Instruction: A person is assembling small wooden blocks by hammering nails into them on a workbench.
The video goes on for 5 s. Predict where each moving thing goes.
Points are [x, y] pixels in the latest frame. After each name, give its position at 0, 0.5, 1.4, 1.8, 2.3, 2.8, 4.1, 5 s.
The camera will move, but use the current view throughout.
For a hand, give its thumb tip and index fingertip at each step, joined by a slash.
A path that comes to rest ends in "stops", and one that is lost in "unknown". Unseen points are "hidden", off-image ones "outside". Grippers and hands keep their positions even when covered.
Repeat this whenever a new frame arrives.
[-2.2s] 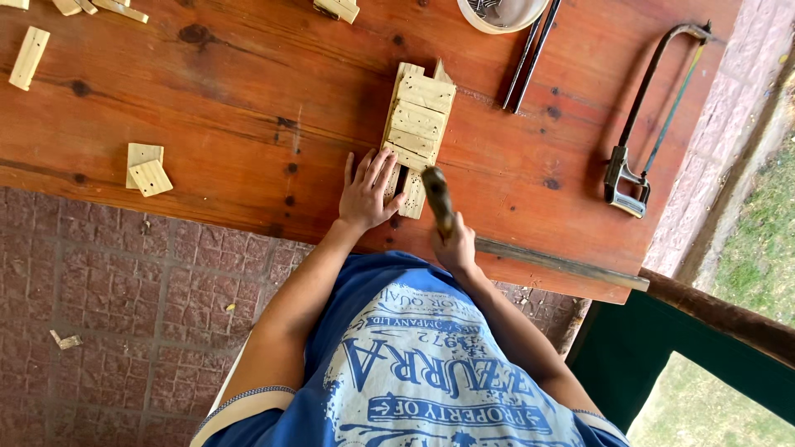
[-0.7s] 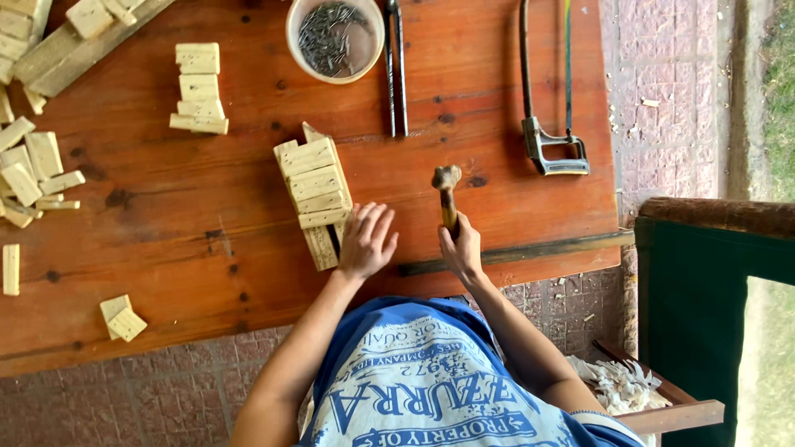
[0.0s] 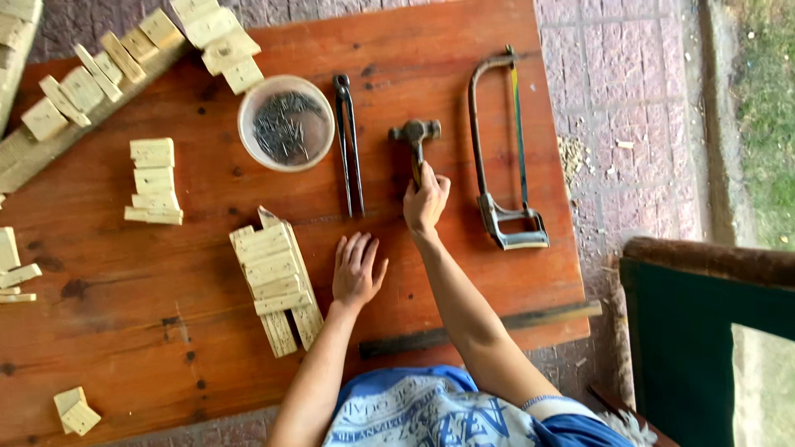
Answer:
small metal nail: hidden hidden hidden hidden hidden [352, 255] [283, 319] [247, 309]
left hand: [389, 258]/[378, 240] [380, 261]/[365, 234] [366, 251]/[352, 232] [366, 251]/[352, 233] [368, 252]/[354, 234] [373, 264]/[361, 247] [253, 314]/[239, 299] [251, 315]/[236, 301]
right hand: [411, 181]/[423, 159] [339, 199]/[329, 193] [311, 128]/[311, 125] [306, 112]/[302, 107] [296, 107]/[295, 104] [348, 264]/[349, 254] [290, 321]/[284, 318] [253, 310]/[246, 311]

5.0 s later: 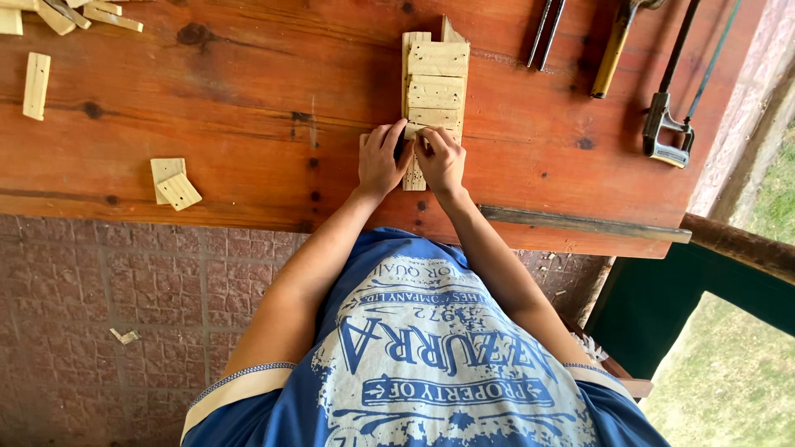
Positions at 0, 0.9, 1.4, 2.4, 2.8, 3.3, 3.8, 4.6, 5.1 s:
ball-peen hammer with yellow handle: [616, 37] [616, 37] [616, 37] [592, 28] [582, 28] [542, 140] [504, 164] [442, 156] [443, 151]
left hand: [415, 141]/[408, 120] [418, 140]/[409, 117] [474, 162]/[476, 140] [588, 125]/[581, 106] [575, 128]/[571, 108] [566, 131]/[577, 118] [418, 169]/[419, 167] [415, 135]/[415, 136] [418, 134]/[416, 135]
right hand: [420, 136]/[417, 134] [420, 136]/[417, 134] [492, 162]/[490, 156] [622, 47]/[650, 52] [616, 54]/[621, 63] [555, 172]/[554, 172] [497, 197]/[498, 207] [445, 191]/[455, 197] [449, 185]/[458, 192]

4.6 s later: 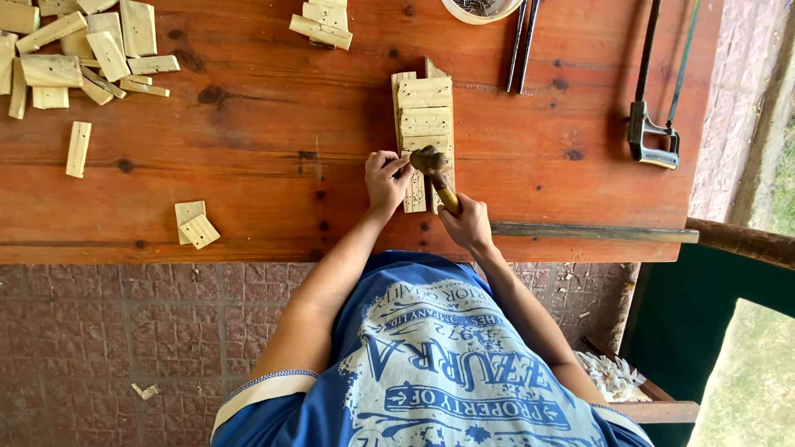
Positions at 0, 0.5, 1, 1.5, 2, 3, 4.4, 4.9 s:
ball-peen hammer with yellow handle: [440, 181] [439, 177] [434, 178] [439, 179] [432, 175] [446, 173] [459, 185] [466, 173]

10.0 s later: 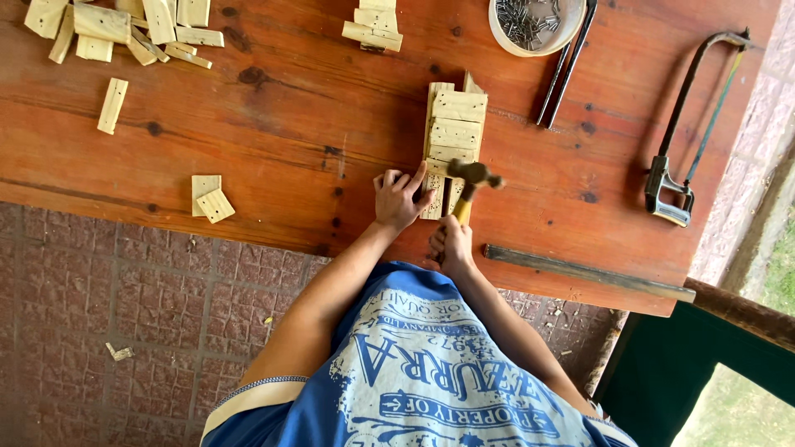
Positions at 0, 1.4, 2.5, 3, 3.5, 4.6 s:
ball-peen hammer with yellow handle: [468, 192] [483, 190] [469, 189] [474, 186] [458, 178] [519, 200]
left hand: [433, 191]/[427, 164] [435, 188]/[418, 154] [434, 187]/[422, 157] [432, 181]/[418, 154] [430, 202]/[419, 177] [456, 190]/[453, 159]
right hand: [440, 218]/[445, 231] [454, 217]/[459, 224] [445, 220]/[451, 229] [453, 218]/[456, 226] [456, 212]/[460, 220] [500, 228]/[502, 238]

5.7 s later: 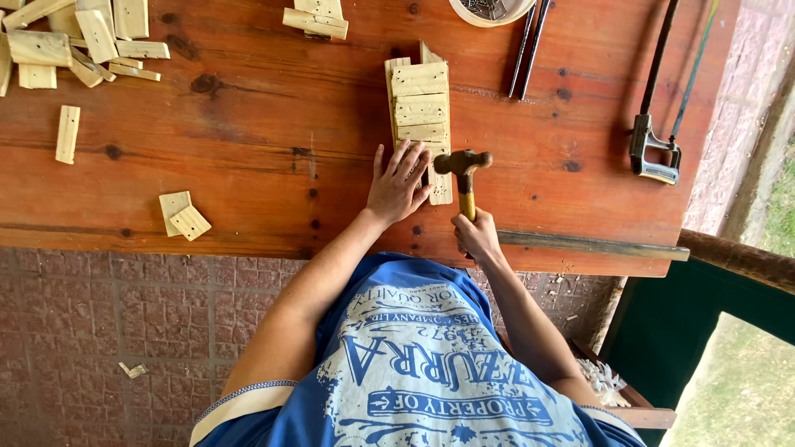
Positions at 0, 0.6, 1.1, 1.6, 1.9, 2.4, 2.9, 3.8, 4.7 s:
ball-peen hammer with yellow handle: [465, 184] [468, 184] [473, 166] [466, 184] [467, 177] [459, 177] [476, 147] [468, 177] [464, 175]
right hand: [455, 219]/[459, 223] [466, 222]/[468, 226] [458, 205]/[461, 207] [454, 221]/[463, 225] [454, 212]/[465, 219] [451, 211]/[461, 218] [462, 184]/[472, 190] [454, 214]/[463, 218] [449, 209]/[459, 217]

